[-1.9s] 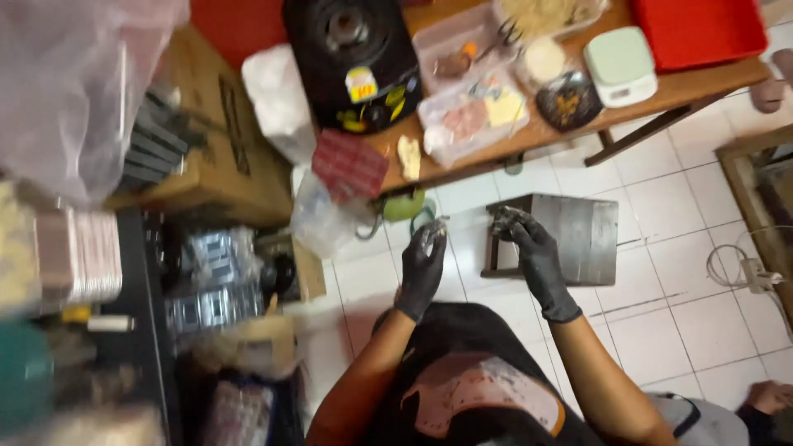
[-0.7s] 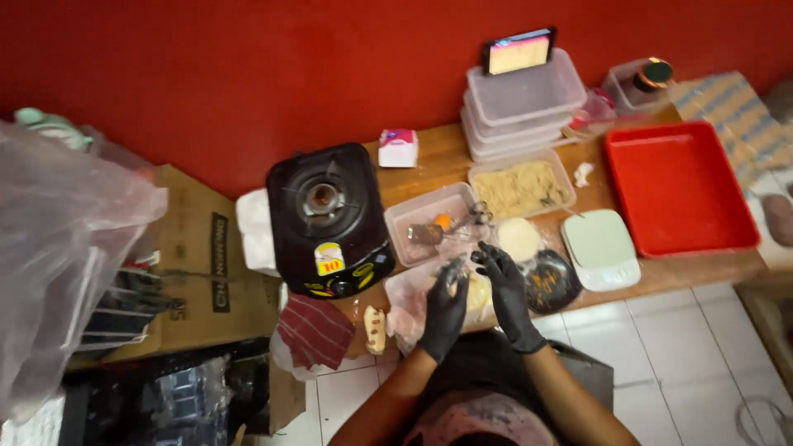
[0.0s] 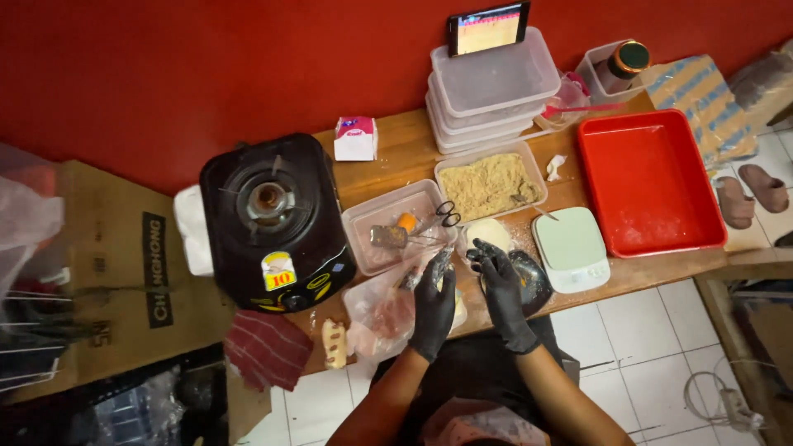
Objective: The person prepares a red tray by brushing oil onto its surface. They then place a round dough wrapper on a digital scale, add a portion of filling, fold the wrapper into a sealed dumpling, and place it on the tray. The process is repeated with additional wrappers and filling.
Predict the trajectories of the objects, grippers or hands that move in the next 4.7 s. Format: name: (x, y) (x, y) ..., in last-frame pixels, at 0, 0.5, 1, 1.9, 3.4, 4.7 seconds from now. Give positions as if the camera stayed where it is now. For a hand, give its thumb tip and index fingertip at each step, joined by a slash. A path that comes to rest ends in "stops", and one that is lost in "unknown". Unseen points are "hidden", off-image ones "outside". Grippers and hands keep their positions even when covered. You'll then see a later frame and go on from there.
round dough wrapper: (487, 237) (487, 237) (487, 237) (487, 237) (485, 244) (520, 255)
left hand: (449, 266)/(448, 253) (517, 254)/(513, 247) (529, 260)/(525, 250) (530, 259)/(529, 259) (485, 255)/(482, 250) (506, 263)/(502, 257)
right hand: (482, 252)/(480, 237) (537, 247)/(528, 228) (563, 245)/(554, 223) (557, 245)/(559, 226) (491, 239)/(485, 236) (534, 236)/(532, 235)

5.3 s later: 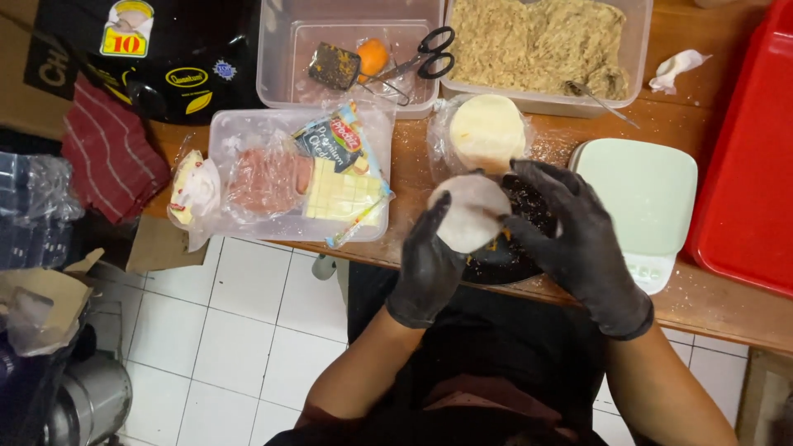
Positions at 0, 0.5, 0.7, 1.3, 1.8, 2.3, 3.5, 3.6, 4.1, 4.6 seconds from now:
red rectangular tray: (753, 161) (753, 161) (753, 161) outside outside stops
round dough wrapper: (470, 212) (490, 132) stops
left hand: (468, 187)/(489, 176) (494, 171)/(449, 131) (557, 181)/(536, 135) (714, 276)/(733, 262) outside (755, 87)/(745, 80) (788, 240)/(764, 191) (790, 263)/(765, 208) (785, 246)/(750, 181) (782, 248)/(763, 186)
right hand: (506, 220)/(513, 162) (507, 130)/(527, 91) (629, 176)/(633, 155) (746, 256)/(756, 237) outside outside outside outside outside outside

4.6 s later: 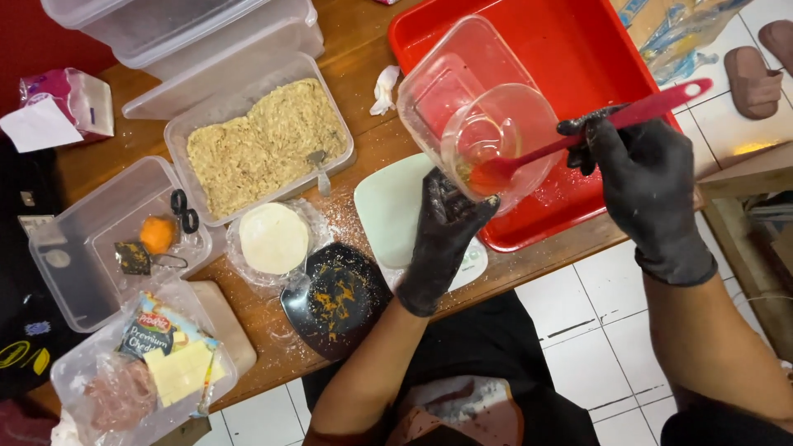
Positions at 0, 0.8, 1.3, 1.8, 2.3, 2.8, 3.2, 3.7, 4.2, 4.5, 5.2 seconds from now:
clear plastic tub with oil cup: (478, 116) (442, 111) (444, 109) (445, 114) (440, 115) (439, 115) (421, 117) (443, 117) (458, 129) (437, 128) (388, 102)
red silicone pastry brush: (589, 134) (703, 138) (668, 165) (700, 132) (667, 121) (645, 113) (610, 98) (728, 85) (570, 142) (558, 114) (603, 74)
left hand: (496, 207)/(467, 159) (463, 197)/(468, 170) (473, 190)/(450, 164) (471, 196)/(452, 174) (477, 177)/(441, 154) (474, 176)/(440, 154) (465, 175)/(429, 153) (483, 190)/(443, 157) (490, 205)/(454, 172) (469, 196)/(447, 176) (420, 171)/(417, 150)
right hand: (595, 122)/(573, 123) (672, 151)/(661, 152) (620, 193)/(619, 178) (654, 164)/(658, 146) (642, 136)/(636, 131) (614, 136)/(612, 118) (582, 142)/(588, 110) (719, 97)/(718, 89) (564, 141)/(545, 140) (587, 100)/(564, 102) (594, 88)/(587, 69)

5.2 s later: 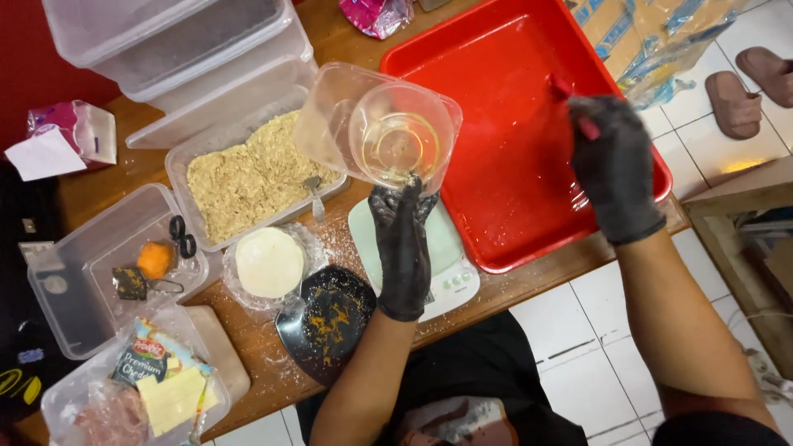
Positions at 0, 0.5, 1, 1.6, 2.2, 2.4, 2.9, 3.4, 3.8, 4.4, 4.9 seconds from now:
clear plastic tub with oil cup: (380, 131) (383, 130) (366, 130) (347, 136) (383, 133) (392, 133) (438, 131) (435, 134) (415, 134) (400, 136) (405, 134)
red silicone pastry brush: (575, 109) (542, 118) (494, 88) (436, 53) (494, 50) (534, 37) (666, 38) (514, 113) (537, 76) (515, 63) (512, 42)
left hand: (411, 196)/(409, 176) (417, 211)/(417, 183) (401, 208)/(400, 178) (385, 209)/(376, 187) (412, 193)/(392, 169) (427, 190)/(402, 168) (465, 196)/(444, 179) (460, 195)/(444, 182) (441, 191)/(428, 179) (428, 190)/(408, 168) (432, 195)/(402, 179)
right hand: (575, 117)/(567, 100) (536, 129)/(527, 114) (492, 85)/(482, 93) (435, 54)/(430, 56) (498, 42)/(486, 39) (522, 42)/(526, 37) (700, 15)/(697, 8) (522, 86)/(508, 106) (578, 56)/(546, 67) (514, 79)/(502, 63) (515, 48)/(509, 37)

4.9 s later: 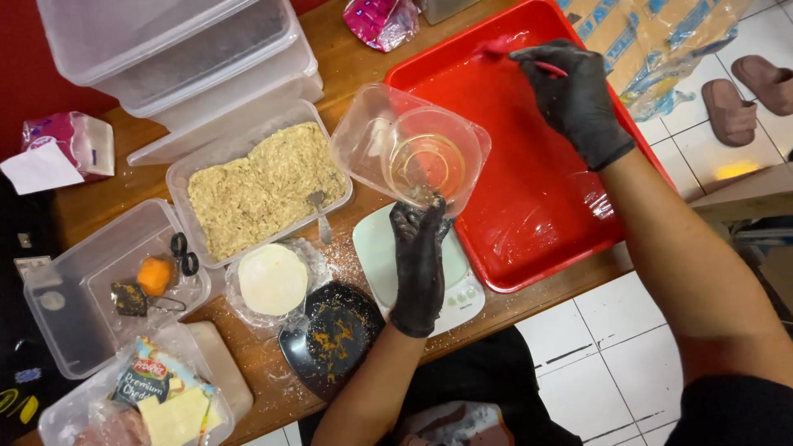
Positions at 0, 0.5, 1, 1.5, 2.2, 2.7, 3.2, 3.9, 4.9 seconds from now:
clear plastic tub with oil cup: (413, 150) (380, 162) (372, 161) (403, 159) (437, 159) (438, 162) (418, 162) (365, 163) (397, 167)
red silicone pastry brush: (520, 58) (462, 93) (478, 64) (528, 124) (567, 41) (610, 118) (534, 217) (486, 133) (610, 75)
left hand: (440, 213)/(408, 193) (406, 244)/(406, 215) (402, 239)/(402, 215) (434, 239)/(428, 211) (468, 213)/(435, 194) (466, 226)/(445, 211) (444, 245)/(452, 216) (400, 244)/(391, 236) (425, 250)/(424, 227)
right hand: (523, 64)/(517, 53) (460, 89)/(451, 87) (485, 52)/(481, 52) (532, 149)/(512, 136) (570, 54)/(553, 53) (609, 140)/(621, 157) (539, 210)/(523, 221) (479, 138)/(474, 149) (586, 93)/(595, 108)

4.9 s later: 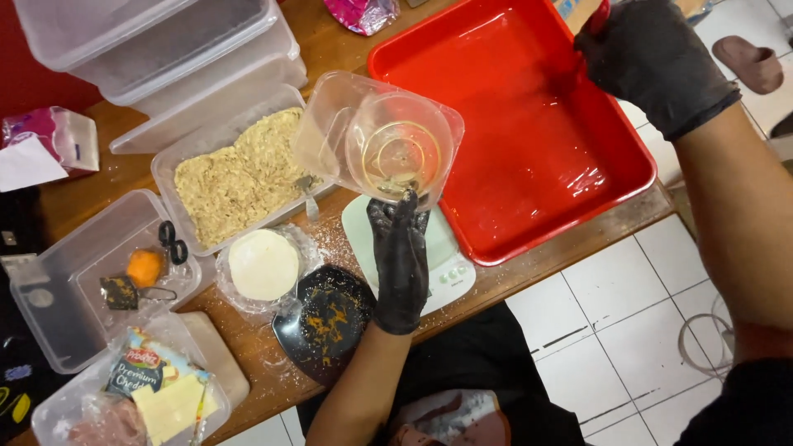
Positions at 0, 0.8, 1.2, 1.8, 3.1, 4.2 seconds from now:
clear plastic tub with oil cup: (380, 140) (380, 146) (377, 148) (381, 150) (402, 143) (410, 152)
red silicone pastry brush: (587, 43) (502, 121) (494, 80) (546, 93) (574, 179) hidden
left hand: (412, 224)/(410, 198) (418, 232)/(410, 209) (405, 215)/(398, 201) (421, 227)/(419, 201) (437, 209)/(415, 191) (450, 217)/(420, 196)
right hand: (565, 62)/(575, 78) (497, 121)/(488, 120) (493, 75)/(489, 76) (544, 100)/(528, 89) (579, 201)/(548, 192) unknown

